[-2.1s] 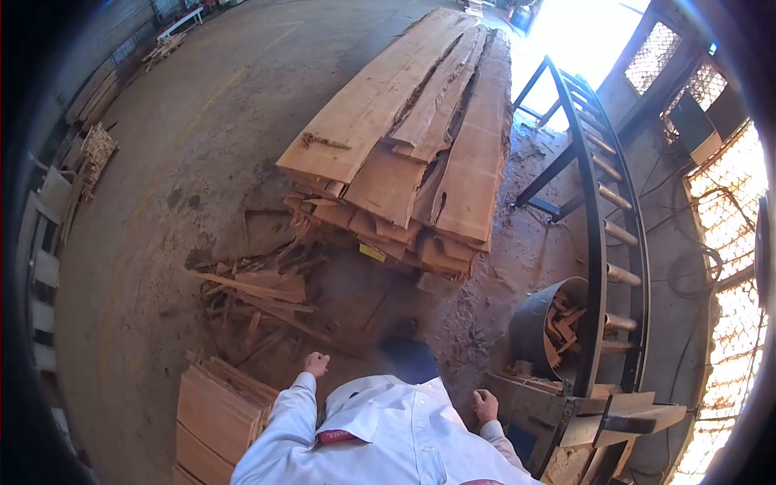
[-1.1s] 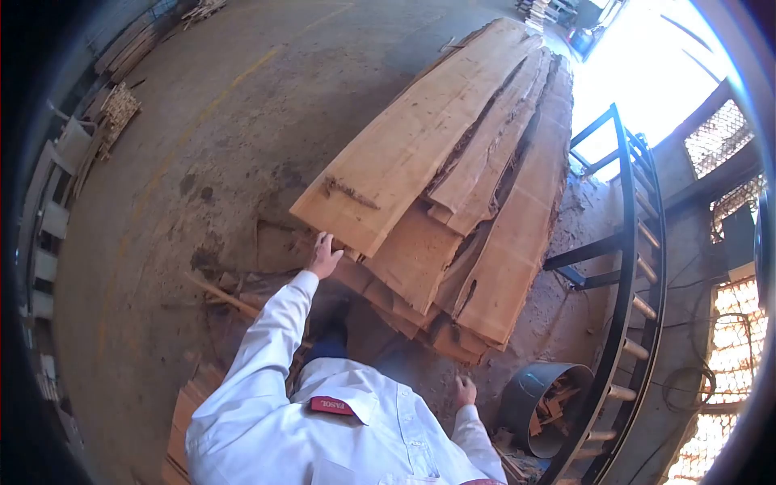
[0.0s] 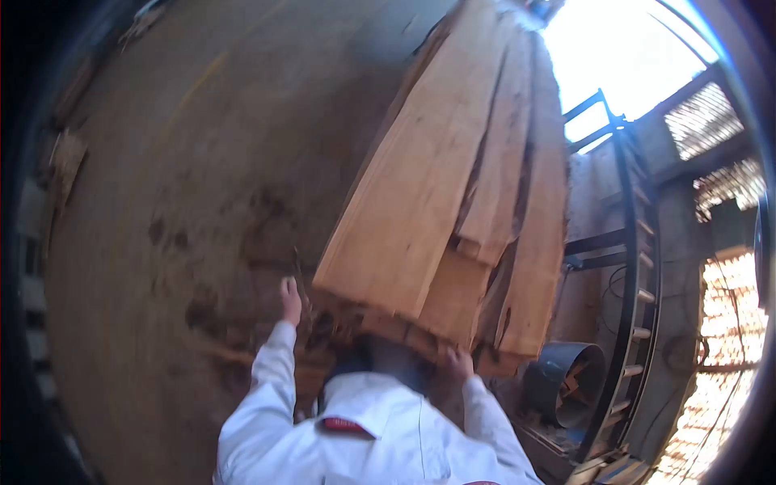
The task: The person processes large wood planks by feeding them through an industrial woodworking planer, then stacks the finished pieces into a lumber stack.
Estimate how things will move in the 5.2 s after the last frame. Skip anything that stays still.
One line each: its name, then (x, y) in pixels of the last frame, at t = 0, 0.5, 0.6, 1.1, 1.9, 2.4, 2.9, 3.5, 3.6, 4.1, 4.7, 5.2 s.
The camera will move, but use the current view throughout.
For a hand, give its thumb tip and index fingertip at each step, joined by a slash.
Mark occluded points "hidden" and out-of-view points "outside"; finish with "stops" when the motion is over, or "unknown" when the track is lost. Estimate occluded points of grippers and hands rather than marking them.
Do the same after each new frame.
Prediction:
wide long wood plank: (421, 164) (421, 164) (412, 186) (426, 165) (429, 154) (448, 170) (467, 217) (499, 264) (498, 261) (491, 271) (465, 273) (437, 298)
left hand: (296, 283)/(300, 285) (289, 380)/(283, 377) (285, 380)/(276, 380) (323, 273)/(313, 270) (336, 268)/(325, 269) (359, 298)/(344, 296) (385, 380)/(371, 374) (431, 418)/(414, 413) (431, 418)/(413, 413) (431, 417)/(415, 413) (379, 439)/(368, 431) (348, 447)/(335, 441)
right hand: (448, 350)/(451, 354) (411, 301)/(410, 304) (410, 296)/(407, 299) (411, 291)/(408, 292) (412, 290)/(411, 286) (439, 317)/(435, 312) (452, 384)/(450, 378) (489, 412)/(487, 405) (489, 410)/(487, 404) (487, 411)/(486, 405) (444, 432)/(443, 427) (416, 450)/(417, 444)

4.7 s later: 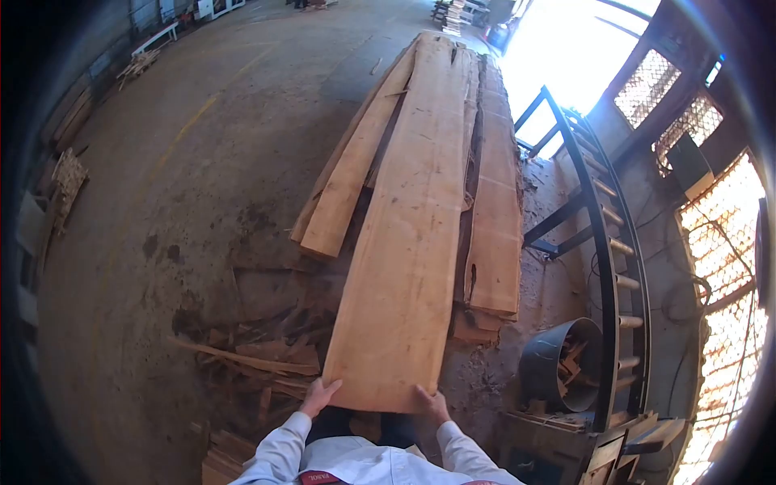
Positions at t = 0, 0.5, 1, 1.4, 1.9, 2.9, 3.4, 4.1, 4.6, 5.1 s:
wide long wood plank: (415, 218) (387, 238) (344, 259) (337, 267) (338, 249) (284, 216) (293, 214) (303, 194) (316, 205) (312, 207)
left hand: (342, 384)/(333, 384) (309, 398)/(298, 399) (265, 365)/(264, 378) (269, 364)/(263, 383) (269, 364)/(264, 379) (214, 331)/(215, 343) (205, 313)/(206, 324) (192, 278)/(192, 288) (203, 281)/(202, 290) (202, 258)/(199, 268)
right hand: (419, 389)/(420, 389) (387, 407)/(391, 406) (347, 392)/(349, 394) (344, 377)/(349, 388) (342, 379)/(351, 389) (282, 358)/(292, 366) (267, 350)/(280, 363) (227, 314)/(235, 327) (231, 313)/(240, 327) (219, 293)/(224, 308)

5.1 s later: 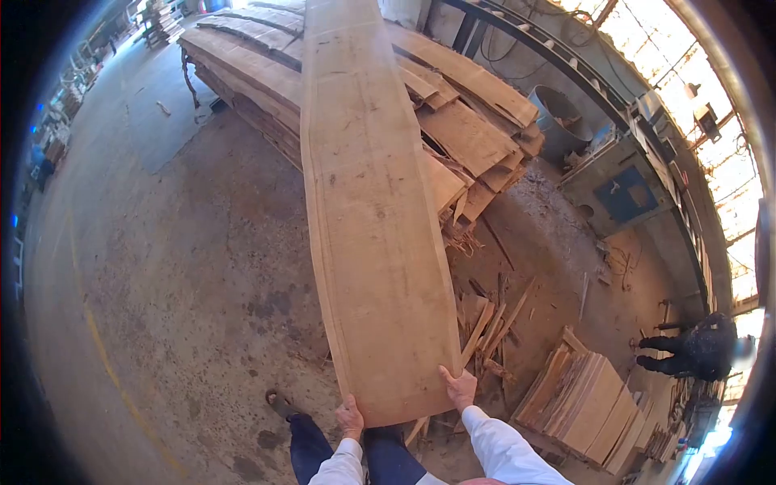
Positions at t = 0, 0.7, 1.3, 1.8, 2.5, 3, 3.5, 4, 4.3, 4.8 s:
wide long wood plank: (367, 194) (288, 204) (234, 185) (181, 128) (137, 79) (148, 49) (153, 40) (143, 35) (137, 29) (150, 15)
left hand: (350, 394)/(353, 406) (195, 351)/(195, 362) (135, 285)/(135, 294) (112, 210)/(113, 214) (98, 134)/(102, 140) (113, 96)/(115, 101) (123, 74)/(124, 78) (119, 67)/(119, 71) (114, 63)/(114, 68) (133, 42)/(131, 48)
right hand: (440, 368)/(450, 369) (253, 384)/(269, 392) (165, 327)/(176, 336) (126, 239)/(138, 251) (106, 126)/(108, 133) (124, 92)/(124, 95) (131, 70)/(133, 74) (124, 63)/(126, 68) (122, 62)/(125, 67) (138, 40)/(138, 45)

